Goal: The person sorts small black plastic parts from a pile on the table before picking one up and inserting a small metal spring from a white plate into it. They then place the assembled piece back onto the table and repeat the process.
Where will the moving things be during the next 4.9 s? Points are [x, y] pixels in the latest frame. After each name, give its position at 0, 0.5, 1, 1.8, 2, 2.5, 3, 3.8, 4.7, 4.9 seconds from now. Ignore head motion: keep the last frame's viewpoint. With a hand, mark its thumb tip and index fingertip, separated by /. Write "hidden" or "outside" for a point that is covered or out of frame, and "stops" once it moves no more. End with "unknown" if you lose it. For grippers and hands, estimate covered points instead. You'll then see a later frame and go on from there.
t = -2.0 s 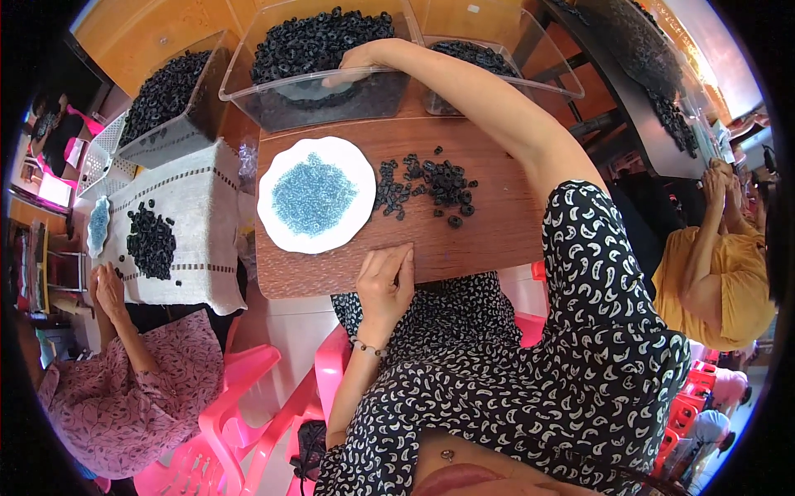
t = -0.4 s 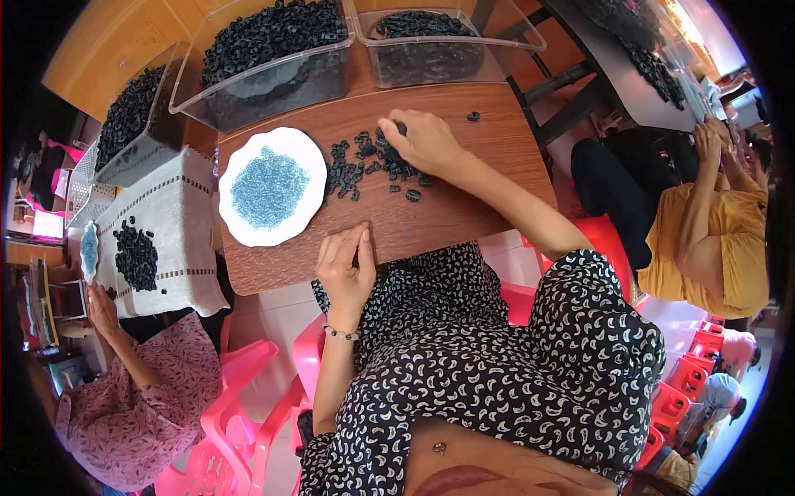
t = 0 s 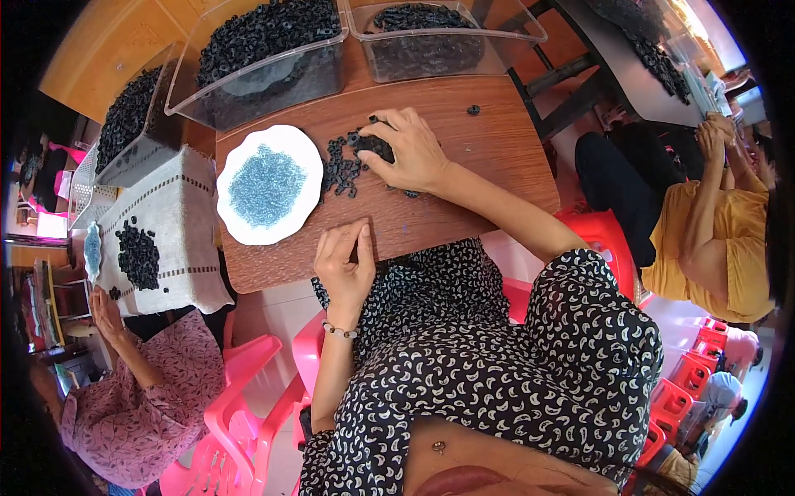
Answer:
black plastic housing: hidden hidden hidden [437, 147] [426, 165] [342, 232] [340, 241] [329, 240] [319, 240] [312, 243]
left hand: [364, 229]/[365, 221] [368, 226]/[369, 219] [365, 229]/[366, 222] [372, 235]/[372, 229] [382, 231]/[376, 216] [342, 235]/[343, 220] [331, 242]/[339, 228] [322, 244]/[326, 229] [309, 243]/[317, 228] [303, 244]/[312, 230]
right hand: [370, 150]/[369, 131] [394, 122]/[365, 105] [415, 115]/[396, 100] [444, 151]/[442, 138] [434, 170]/[431, 156] [355, 192]/[350, 182] [314, 162]/[307, 157] [307, 164]/[306, 160] [287, 179]/[278, 171] [288, 176]/[281, 171]

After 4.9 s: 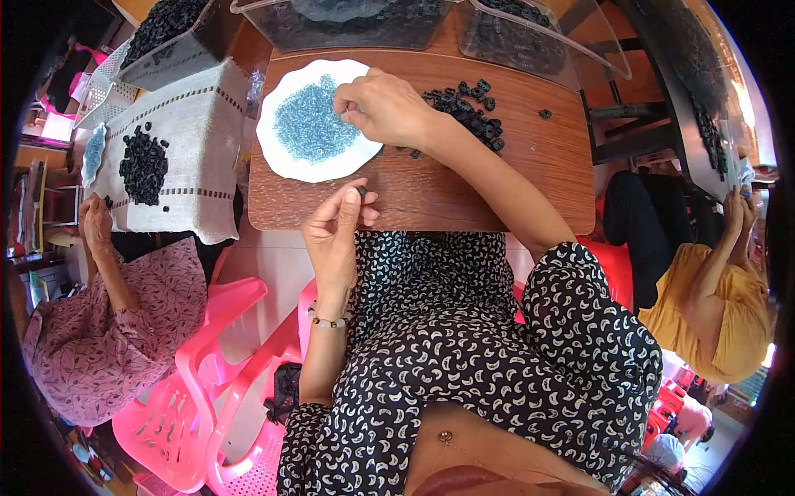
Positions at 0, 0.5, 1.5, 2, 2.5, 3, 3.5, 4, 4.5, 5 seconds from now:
black plastic housing: [360, 192] [336, 173] [397, 198] [404, 199] [408, 208] [427, 229] [422, 219] [412, 209] [420, 214] [429, 220]
small metal spring: [338, 113] [350, 121] [428, 205] [419, 204] [411, 213] hidden hidden hidden hidden hidden
black plastic insert: hidden hidden hidden hidden hidden hidden hidden [433, 172] [433, 209] [438, 218]
left hand: [352, 192]/[362, 179] [320, 175]/[343, 162] [383, 192]/[404, 187] [389, 195]/[409, 191] [393, 202]/[411, 198] [422, 231]/[429, 217] [423, 225]/[426, 207] [418, 217]/[415, 194] [424, 222]/[421, 200] [429, 227]/[427, 209]
right hand: [347, 116]/[339, 109] [356, 120]/[359, 118] [441, 214]/[445, 207] [436, 214]/[438, 208] [424, 220]/[429, 200] [440, 233]/[434, 216] [446, 165]/[445, 155] [439, 176]/[434, 163] [441, 214]/[434, 199] [451, 223]/[442, 210]

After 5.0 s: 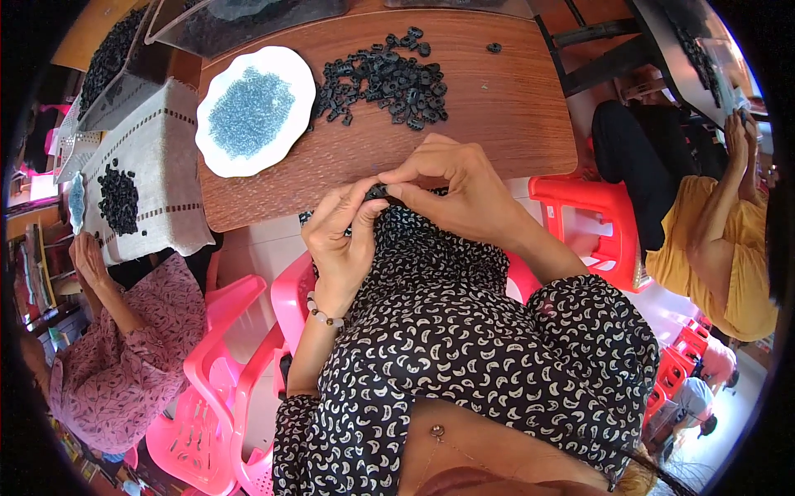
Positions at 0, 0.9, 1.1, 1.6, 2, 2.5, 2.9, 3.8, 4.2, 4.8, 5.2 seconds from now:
black plastic housing: [375, 192] [379, 198] [380, 200] [387, 196] [395, 198] [400, 204] [391, 187] hidden hidden hidden hidden
black plastic insert: [383, 188] [386, 195] [388, 198] [393, 195] [403, 197] [399, 187] [396, 180] hidden hidden hidden hidden
black plastic housing: hidden hidden hidden hidden hidden hidden hidden hidden hidden [395, 52] [357, 169]
left hand: [380, 199]/[374, 179] [383, 202]/[380, 187] [384, 205]/[383, 189] [389, 203]/[388, 186] [395, 207]/[394, 185] [395, 208]/[399, 188] [398, 202]/[390, 180] [363, 162]/[360, 171] [370, 165]/[365, 175] [369, 165]/[366, 170] [372, 173]/[354, 134]
right hand: [399, 191]/[385, 178] [395, 194]/[399, 193] [395, 198]/[404, 197] [399, 196]/[405, 192] [406, 195]/[372, 191] [417, 195]/[369, 206] [417, 166]/[377, 189] outside [409, 29]/[410, 22] [398, 54]/[401, 45] [365, 161]/[364, 143]

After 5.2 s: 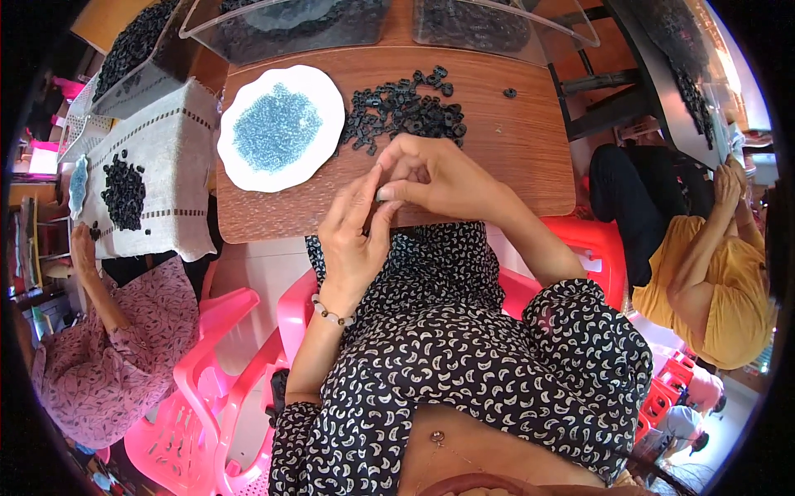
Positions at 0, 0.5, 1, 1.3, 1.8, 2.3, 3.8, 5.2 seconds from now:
black plastic housing: [379, 196] [361, 199] [345, 201] [335, 197] [323, 201] [350, 197] [398, 230] [380, 212]
small metal spring: hidden hidden hidden [321, 110] [329, 128] [364, 201] hidden hidden
left hand: [391, 201]/[381, 164] [337, 200]/[347, 188] [343, 203]/[349, 188] [331, 200]/[338, 183] [305, 205]/[322, 184] [337, 198]/[347, 188] [391, 233]/[396, 214] [385, 219]/[381, 195]
right hand: [387, 189]/[386, 172] [347, 142]/[349, 135] [329, 106]/[329, 97] [329, 105]/[328, 101] [337, 135]/[342, 130] [379, 202]/[378, 198] [409, 234]/[401, 216] [400, 204]/[394, 201]

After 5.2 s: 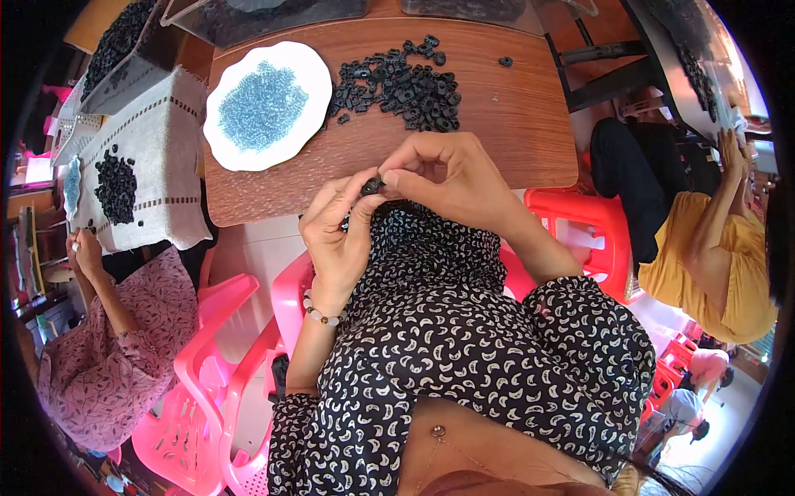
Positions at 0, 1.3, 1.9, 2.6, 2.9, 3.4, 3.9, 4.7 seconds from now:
black plastic housing: [371, 187] [384, 193] [385, 196] [394, 201] [387, 195] [383, 186] [392, 197] [398, 195]
black plastic insert: [380, 181] [391, 190] [392, 193] [399, 200] [394, 192] [391, 183] [397, 196] [410, 192]
left hand: [377, 194]/[372, 169] [387, 198]/[388, 178] [386, 200]/[388, 181] [380, 212]/[393, 189] [382, 203]/[391, 180] [386, 196]/[383, 174] [387, 201]/[394, 185] [398, 204]/[399, 180]
right hand: [391, 177]/[385, 174] [400, 193]/[398, 187] [402, 194]/[404, 194] [412, 201]/[420, 200] [404, 195]/[406, 194] [399, 185]/[400, 183] [405, 199]/[410, 203] [420, 176]/[377, 189]

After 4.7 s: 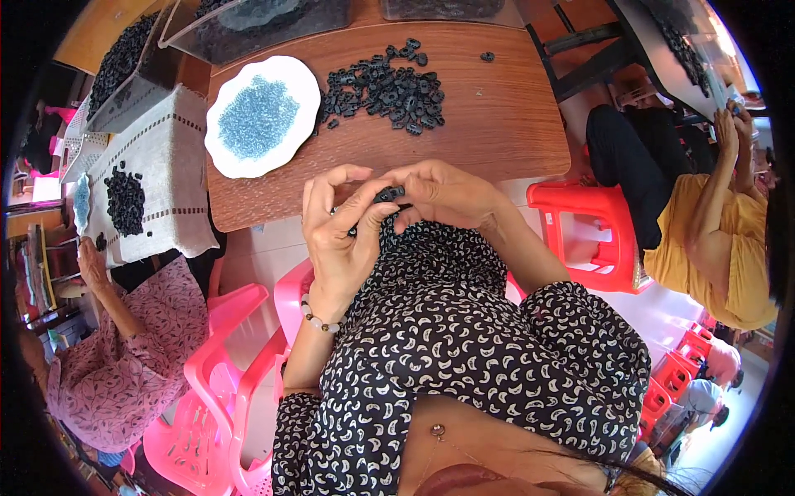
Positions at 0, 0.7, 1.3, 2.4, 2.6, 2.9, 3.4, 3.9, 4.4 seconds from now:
black plastic insert: [397, 191] [390, 185] [384, 180] hidden hidden hidden hidden hidden hidden
black plastic housing: hidden hidden hidden hidden [396, 94] [392, 96] [345, 173] [338, 180] [324, 176]
left hand: [388, 204]/[386, 180] [387, 208]/[390, 187] [394, 206]/[378, 179] [366, 176]/[364, 173] [367, 177]/[365, 172] [364, 177]/[362, 172] [355, 182]/[340, 149] [348, 182]/[337, 163] [335, 181]/[323, 161]
right hand: [405, 174]/[367, 191] [400, 180]/[365, 202] [404, 147]/[389, 165] [401, 73]/[398, 64] [402, 102]/[398, 89] [397, 104]/[394, 90] [349, 170]/[352, 156] [293, 99]/[290, 96] [282, 94]/[283, 91]

